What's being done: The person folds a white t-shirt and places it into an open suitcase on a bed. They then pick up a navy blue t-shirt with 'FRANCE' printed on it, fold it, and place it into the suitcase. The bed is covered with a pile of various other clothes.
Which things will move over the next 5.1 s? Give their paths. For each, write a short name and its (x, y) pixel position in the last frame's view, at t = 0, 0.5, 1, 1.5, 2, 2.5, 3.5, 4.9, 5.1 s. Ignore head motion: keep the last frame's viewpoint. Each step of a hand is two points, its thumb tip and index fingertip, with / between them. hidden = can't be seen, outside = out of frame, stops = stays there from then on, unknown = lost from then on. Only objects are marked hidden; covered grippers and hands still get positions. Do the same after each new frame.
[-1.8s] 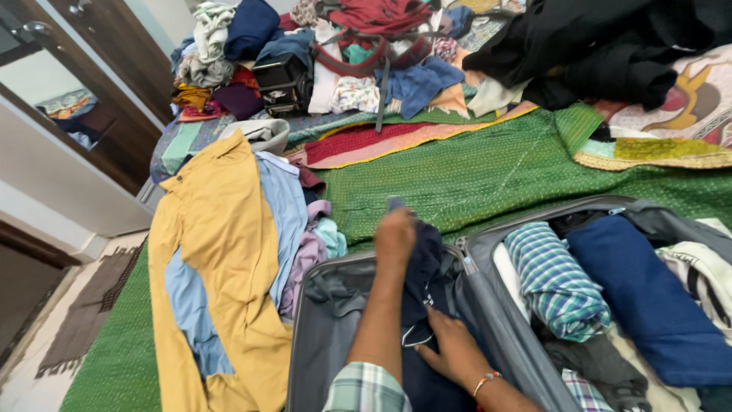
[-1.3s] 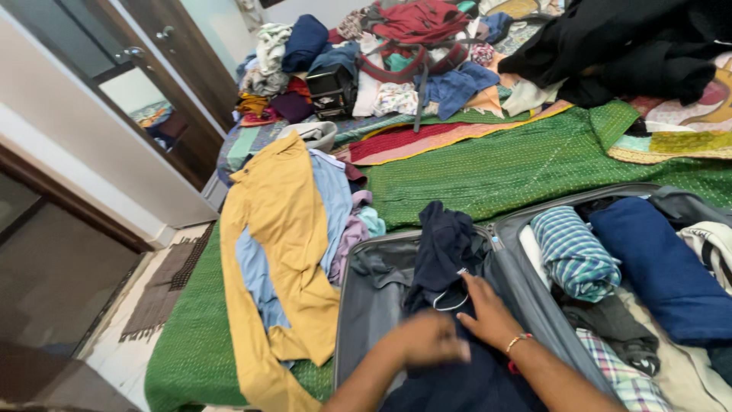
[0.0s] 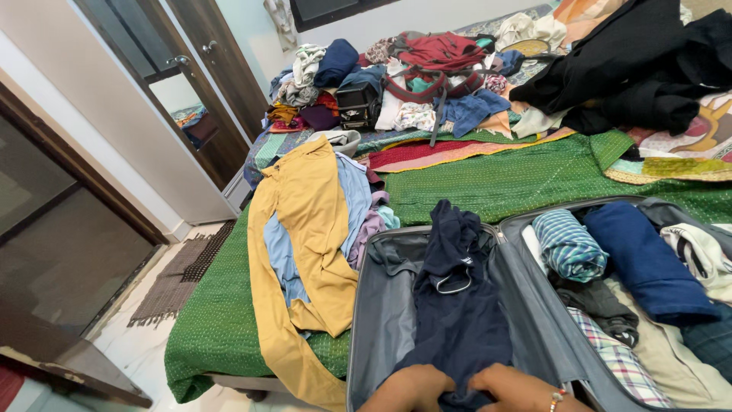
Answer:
navy blue t-shirt with white trim: (457, 311) (460, 307) (472, 304) (460, 313) (456, 312) (457, 302) (462, 291) stops
left hand: outside/(449, 393) (446, 379)/(449, 372) (467, 397)/(470, 378) (458, 384)/(460, 375) (458, 399)/(459, 369) (462, 368)/(462, 362) (470, 345)/(472, 340) (465, 336)/(462, 336) (461, 350)/(462, 339)
right hand: outside/(470, 395) (471, 405)/(460, 378) (489, 379)/(482, 373) (493, 405)/(471, 371) (491, 366)/(476, 362) (476, 373)/(474, 360) (477, 356)/(480, 350) (480, 362)/(484, 342) (491, 364)/(484, 343)

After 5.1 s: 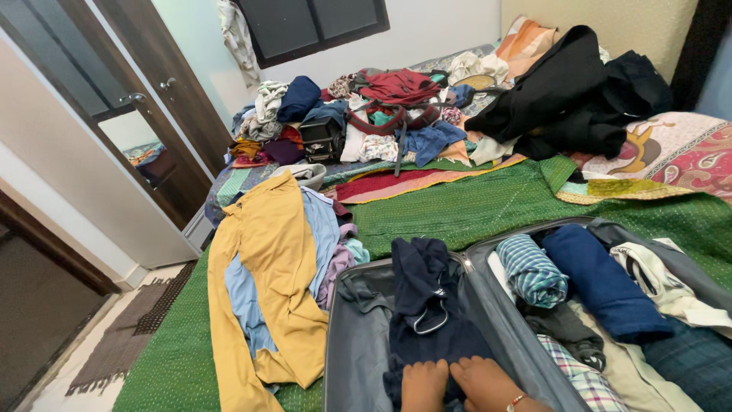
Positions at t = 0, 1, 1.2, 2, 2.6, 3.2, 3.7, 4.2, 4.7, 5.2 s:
left hand: (439, 386)/(439, 373) (441, 367)/(433, 364) (442, 368)/(438, 366) (439, 362)/(438, 352) (437, 369)/(428, 351) (438, 394)/(434, 376) (435, 375)/(429, 361) (430, 392)/(426, 384) (432, 394)/(428, 377) (431, 404)/(425, 382)
right hand: (469, 399)/(461, 376) (453, 388)/(451, 371) (454, 384)/(451, 367) (453, 378)/(454, 359) (444, 389)/(445, 359) (455, 397)/(446, 362) (449, 385)/(441, 367) stops

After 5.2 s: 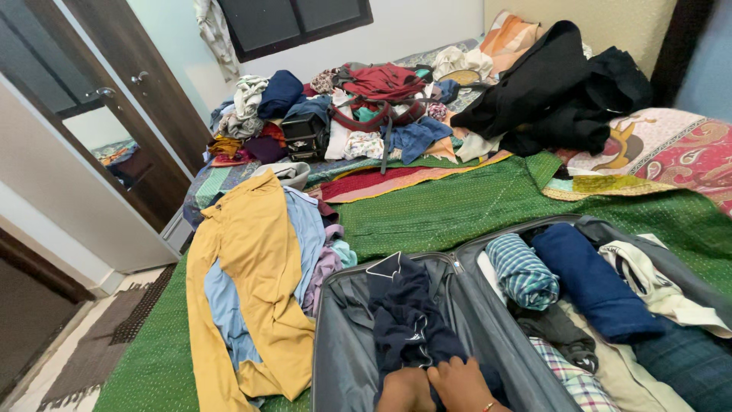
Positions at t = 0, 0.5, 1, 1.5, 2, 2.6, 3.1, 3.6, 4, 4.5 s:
left hand: outside/(419, 389) (425, 392)/(415, 361) (389, 342)/(387, 333) (428, 358)/(428, 348) (429, 378)/(437, 365) (439, 389)/(428, 370) (426, 383)/(421, 355) (433, 384)/(431, 352) (431, 382)/(426, 363) (429, 394)/(420, 350)
right hand: (442, 391)/(439, 377) (441, 392)/(440, 382) (446, 400)/(439, 381) (447, 397)/(439, 377) (449, 393)/(436, 358) (441, 384)/(438, 365) (439, 383)/(434, 363) (451, 380)/(442, 358) (443, 373)/(437, 358) (442, 364)/(436, 352)

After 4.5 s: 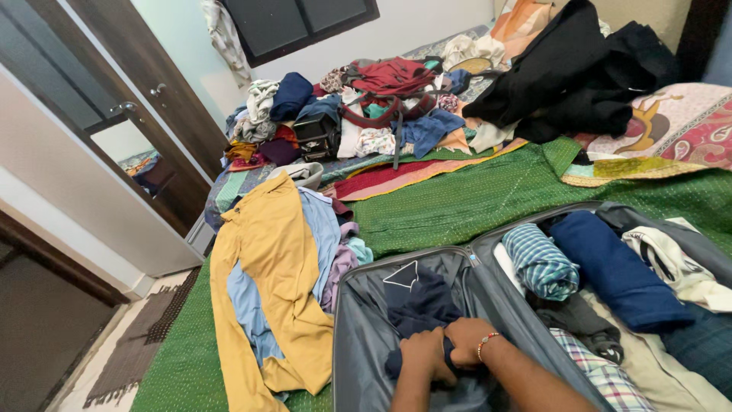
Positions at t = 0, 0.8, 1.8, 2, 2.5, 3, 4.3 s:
navy blue t-shirt with white trim: (426, 323) (426, 324) (431, 334) (435, 340) (430, 346) (441, 355) (446, 362)
left hand: (448, 385)/(438, 341) (440, 378)/(440, 351) (439, 394)/(434, 356) (439, 399)/(433, 371) (446, 411)/(436, 374) (430, 397)/(434, 383) (429, 397)/(427, 354)
right hand: (461, 355)/(455, 342) (461, 366)/(450, 340) (466, 385)/(443, 340) (463, 388)/(448, 348) (465, 397)/(456, 363) (452, 377)/(438, 348) (459, 377)/(443, 338)

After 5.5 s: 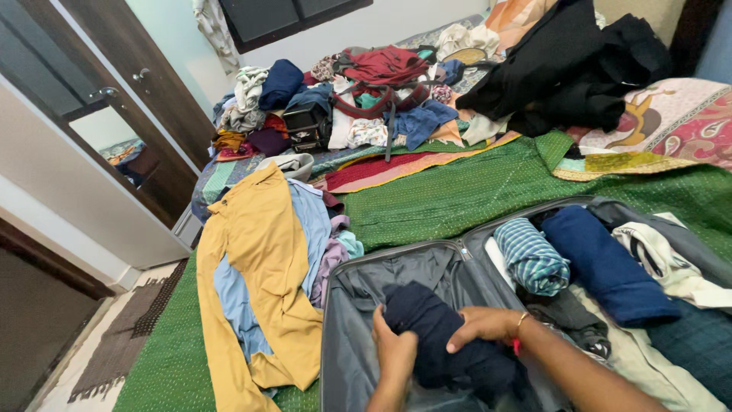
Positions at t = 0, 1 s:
navy blue t-shirt with white trim: (446, 341) (588, 317)
left hand: (410, 330)/(376, 299) (580, 302)/(568, 277)
right hand: (453, 354)/(443, 346) (574, 283)/(576, 257)

